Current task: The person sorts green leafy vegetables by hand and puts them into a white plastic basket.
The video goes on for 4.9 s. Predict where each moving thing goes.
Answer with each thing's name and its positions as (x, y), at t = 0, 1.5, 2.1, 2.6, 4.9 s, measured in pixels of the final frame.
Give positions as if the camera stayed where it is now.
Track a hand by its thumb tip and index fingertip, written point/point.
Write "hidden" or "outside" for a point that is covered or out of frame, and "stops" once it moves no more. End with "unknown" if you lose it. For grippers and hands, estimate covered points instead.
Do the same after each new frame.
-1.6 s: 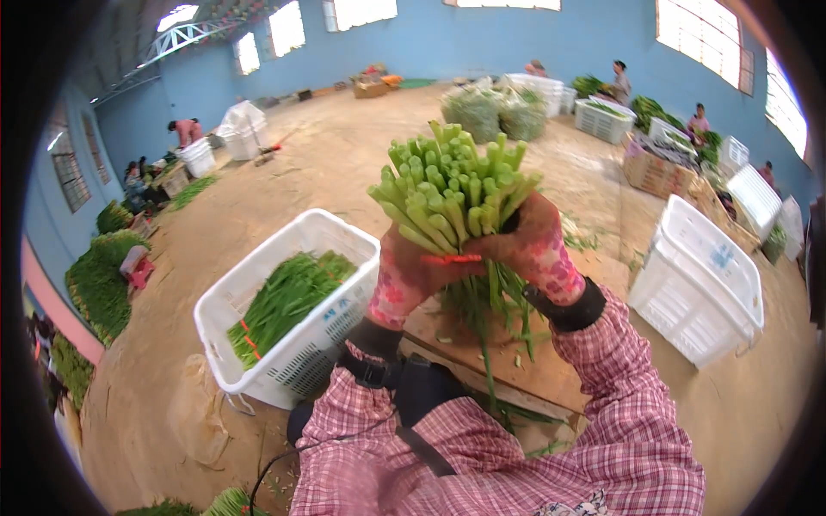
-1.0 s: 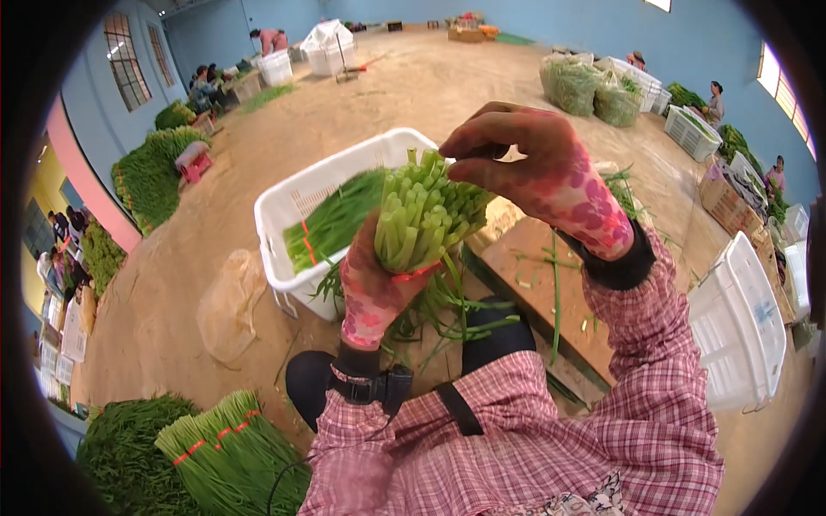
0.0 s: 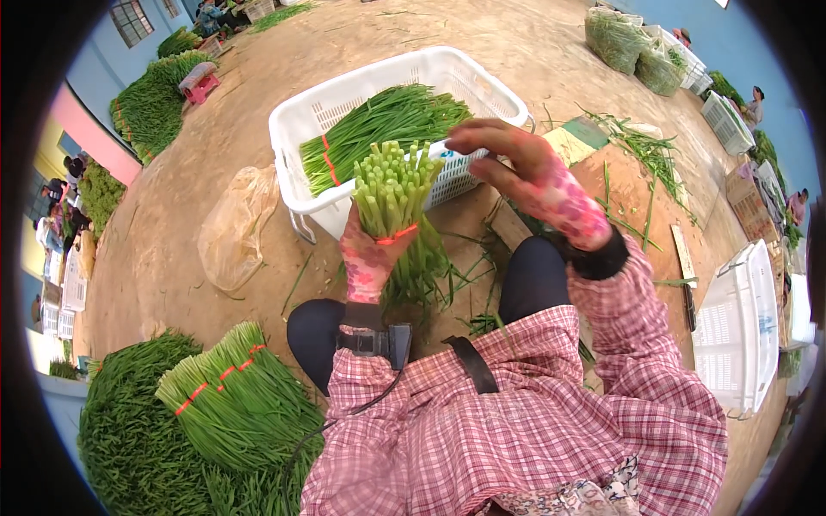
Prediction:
bundle of green chives with red band: (400, 226) (404, 226) (411, 225) (401, 221) (444, 22)
left hand: (413, 225)/(379, 190) (420, 235)/(383, 196) (423, 236)/(383, 198) (417, 233)/(380, 196) (301, 202)/(277, 197)
right hand: (469, 169)/(456, 143) (448, 185)/(440, 177) (454, 181)/(456, 175) (438, 181)/(426, 177) outside

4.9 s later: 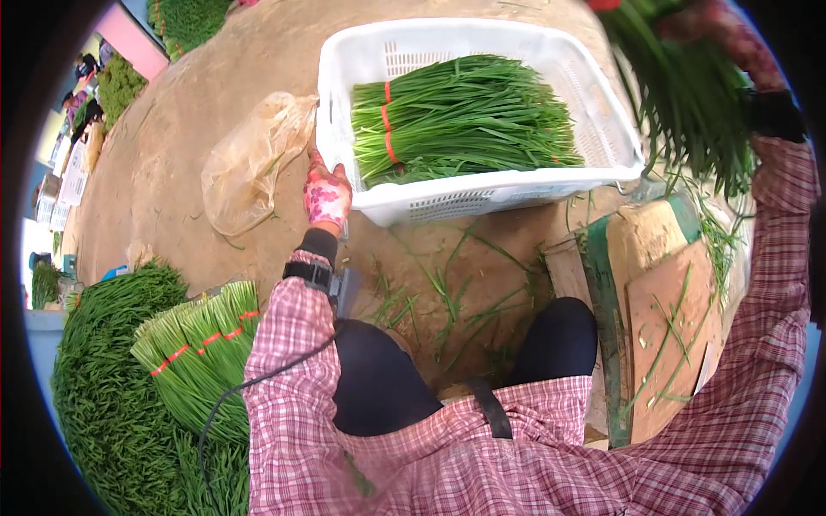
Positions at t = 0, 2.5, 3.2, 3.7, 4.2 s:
bundle of green chives with red band: (671, 71) (482, 136) (421, 181) (460, 157) outside
bundle of green chives with red band: hidden (353, 492) outside outside outside
left hand: (344, 166)/(314, 150) outside/(367, 515) outside outside outside
right hand: (673, 20)/outside (464, 193)/(439, 150) (427, 218)/(409, 175) (440, 205)/(424, 167) outside/(345, 505)

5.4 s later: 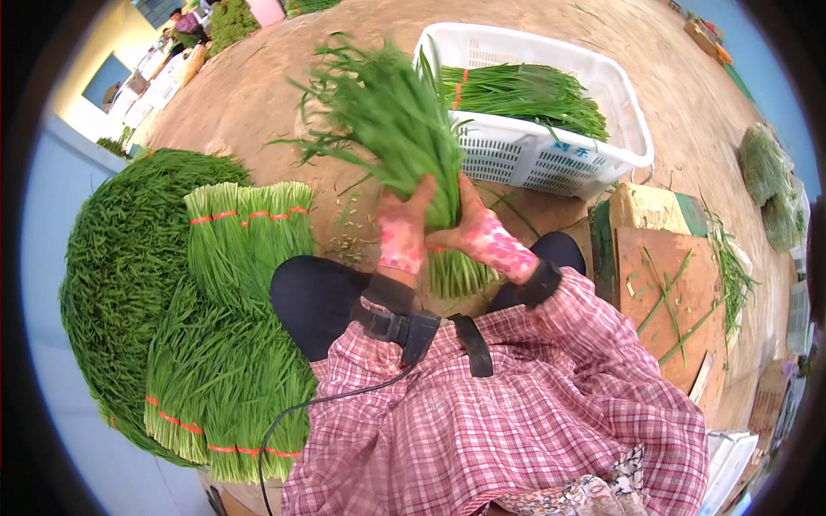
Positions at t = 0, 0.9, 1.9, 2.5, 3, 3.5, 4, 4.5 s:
bundle of green chives with red band: (410, 161) (441, 204) (421, 196) (412, 190) (441, 170) (431, 181) (439, 185) (437, 179)
left hand: (435, 187)/(417, 177) (403, 220)/(417, 210) (394, 220)/(407, 209) (399, 226)/(402, 216) (448, 190)/(433, 164) (427, 209)/(429, 193) (424, 201)/(428, 192) (436, 211)/(429, 198)
right hand: (433, 227)/(458, 170) (451, 122)/(441, 112) (510, 184)/(481, 204) (454, 135)/(452, 136) (454, 220)/(460, 201) (469, 224)/(464, 207) (474, 205)/(464, 198) (421, 162)/(427, 143)

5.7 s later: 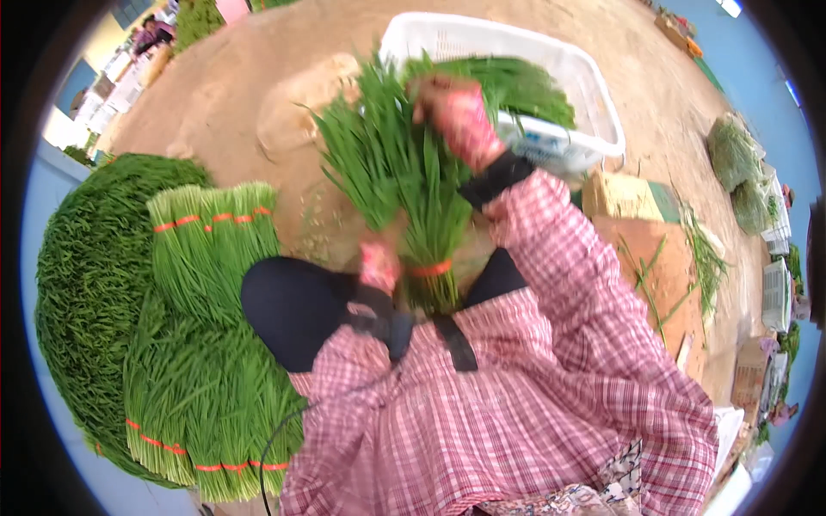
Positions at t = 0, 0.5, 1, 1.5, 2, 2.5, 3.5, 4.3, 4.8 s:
bundle of green chives with red band: (410, 187) (388, 194) (434, 110) (408, 170) (421, 193) (419, 182) (390, 192) (391, 187) (403, 184)
left hand: (392, 223)/(386, 210) (349, 178)/(365, 167) (365, 176)/(351, 154) (417, 165)/(394, 125) (445, 177)/(399, 129) (451, 178)/(402, 133) (446, 183)/(408, 127) stops
right hand: (419, 91)/(416, 92) (457, 204)/(418, 173) (427, 119)/(442, 40) (438, 120)/(447, 45) (431, 129)/(427, 108) (450, 103)/(456, 84) (445, 154)/(447, 143) (442, 153)/(448, 143) (448, 136)/(452, 128)

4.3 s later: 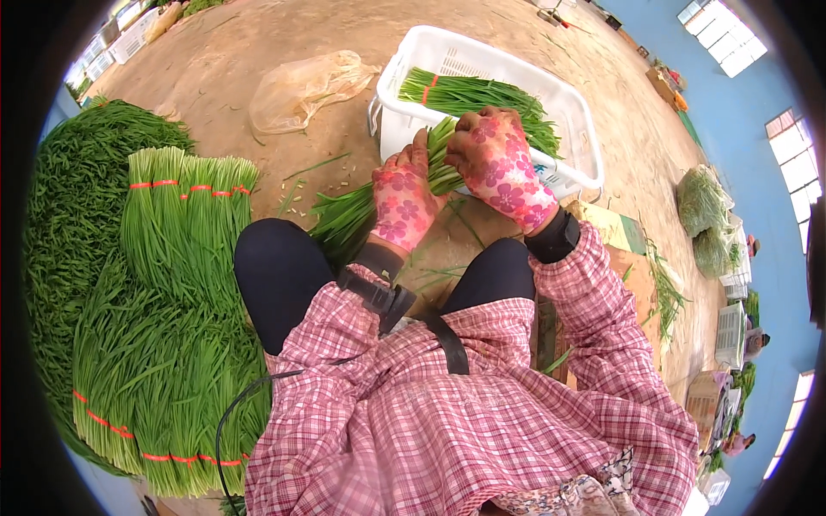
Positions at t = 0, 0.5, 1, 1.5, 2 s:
bundle of green chives with red band: (391, 184) (404, 183) (398, 179) (411, 195) (418, 206)
left hand: (444, 190)/(419, 131) (446, 190)/(420, 127) (412, 170)/(375, 126) (406, 180)/(390, 140) (418, 199)/(409, 156)
right hand: (451, 159)/(458, 152) (461, 145)/(466, 139) (520, 190)/(519, 167) (489, 118)/(495, 99) (460, 152)/(456, 124)

